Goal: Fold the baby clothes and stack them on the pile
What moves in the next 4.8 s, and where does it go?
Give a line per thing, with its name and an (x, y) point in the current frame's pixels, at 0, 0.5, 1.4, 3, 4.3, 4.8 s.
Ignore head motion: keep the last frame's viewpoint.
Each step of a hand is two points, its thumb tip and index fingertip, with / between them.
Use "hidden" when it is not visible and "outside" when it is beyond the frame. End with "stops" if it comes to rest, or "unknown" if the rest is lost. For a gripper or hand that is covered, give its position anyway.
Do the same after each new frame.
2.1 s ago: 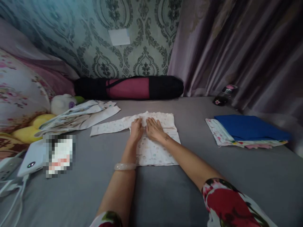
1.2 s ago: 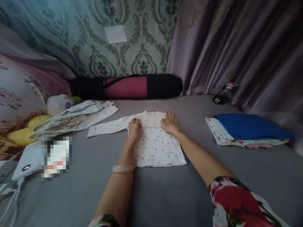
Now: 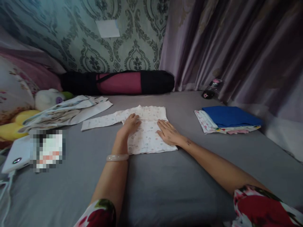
left hand: (139, 122)/(139, 118) (135, 125)/(135, 120) (111, 116)/(112, 117) unknown
right hand: (157, 132)/(158, 123) (162, 140)/(160, 129) (158, 121)/(157, 125) (135, 113)/(138, 108) (150, 107)/(144, 110) (153, 105)/(147, 107)

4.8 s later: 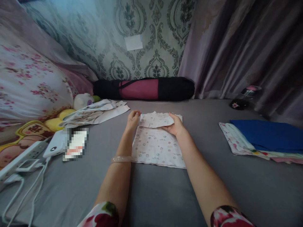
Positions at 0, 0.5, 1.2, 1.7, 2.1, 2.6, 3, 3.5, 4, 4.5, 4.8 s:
left hand: (138, 113)/(140, 112) (145, 122)/(147, 119) (155, 122)/(156, 118) (155, 122)/(152, 118) (156, 122)/(152, 119) (152, 120)/(152, 118) (154, 121)/(154, 116) (155, 122)/(154, 116) (156, 129)/(157, 122) (156, 129)/(156, 123) (154, 143)/(157, 137)
right hand: (169, 113)/(162, 114) (170, 120)/(169, 116) (162, 121)/(159, 116) (159, 123)/(161, 118) (163, 122)/(168, 118) (166, 120)/(169, 119) (164, 120)/(166, 114) (164, 120)/(166, 115) (160, 129)/(158, 122) (160, 131)/(159, 124) (167, 145)/(164, 135)

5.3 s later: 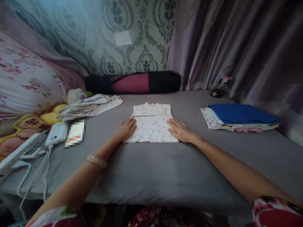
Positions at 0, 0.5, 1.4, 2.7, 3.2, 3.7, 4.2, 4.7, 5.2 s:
white patterned baby shirt: (151, 123) (151, 124) (151, 123) (151, 119) (152, 115) (153, 111) stops
left hand: (135, 126)/(136, 121) (136, 143)/(137, 140) (130, 137)/(134, 136) (129, 132)/(129, 134) (132, 112)/(131, 115) (135, 105)/(136, 106) (136, 106)/(136, 107) (136, 106)/(133, 111) (144, 109)/(142, 107)
right hand: (169, 130)/(167, 122) (177, 143)/(171, 141) (177, 141)/(171, 140) (173, 132)/(172, 133) (172, 112)/(172, 115) (170, 104)/(171, 106) (169, 104)/(171, 106) (170, 104)/(172, 109) (163, 106)/(162, 107)

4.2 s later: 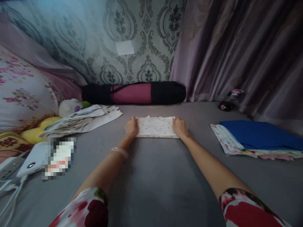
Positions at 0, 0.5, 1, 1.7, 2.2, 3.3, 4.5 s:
left hand: (136, 121)/(136, 121) (136, 121)/(133, 126) (145, 125)/(143, 123) (152, 128)/(151, 122) (151, 129)/(147, 122) (142, 126)/(139, 122) (131, 120)/(135, 119)
right hand: (174, 119)/(176, 121) (175, 119)/(177, 124) (167, 123)/(167, 123) (154, 128)/(153, 121) (159, 126)/(162, 119) (165, 125)/(170, 120) (147, 123)/(149, 118)

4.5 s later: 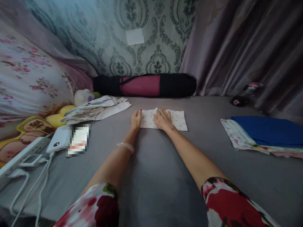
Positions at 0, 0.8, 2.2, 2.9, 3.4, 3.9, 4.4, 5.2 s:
left hand: (140, 111)/(143, 110) (132, 109)/(135, 109) (130, 108)/(135, 110) (147, 117)/(150, 113) (156, 120)/(152, 113) (156, 120)/(152, 113) (155, 120)/(152, 113) (152, 116)/(151, 115)
right hand: (156, 115)/(157, 110) (150, 115)/(152, 112) (141, 115)/(142, 111) (151, 114)/(152, 111) (157, 116)/(159, 111) (162, 115)/(163, 111) (163, 117)/(165, 111) (174, 115)/(175, 114)

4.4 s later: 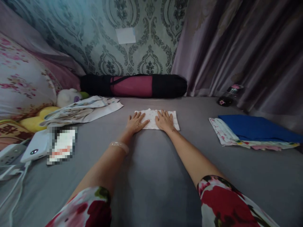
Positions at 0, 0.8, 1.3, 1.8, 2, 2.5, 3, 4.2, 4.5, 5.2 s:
white patterned baby shirt: (155, 120) (155, 120) (156, 120) (156, 119) (157, 119) (161, 106) (159, 131) (156, 131) stops
right hand: (156, 117)/(158, 112) (166, 115)/(168, 114) (171, 116)/(170, 116) (167, 113)/(168, 110) (172, 115)/(170, 110) (182, 104)/(177, 102) (184, 136)/(178, 136) (160, 129)/(158, 122) (159, 127)/(157, 121) (163, 129)/(161, 122)

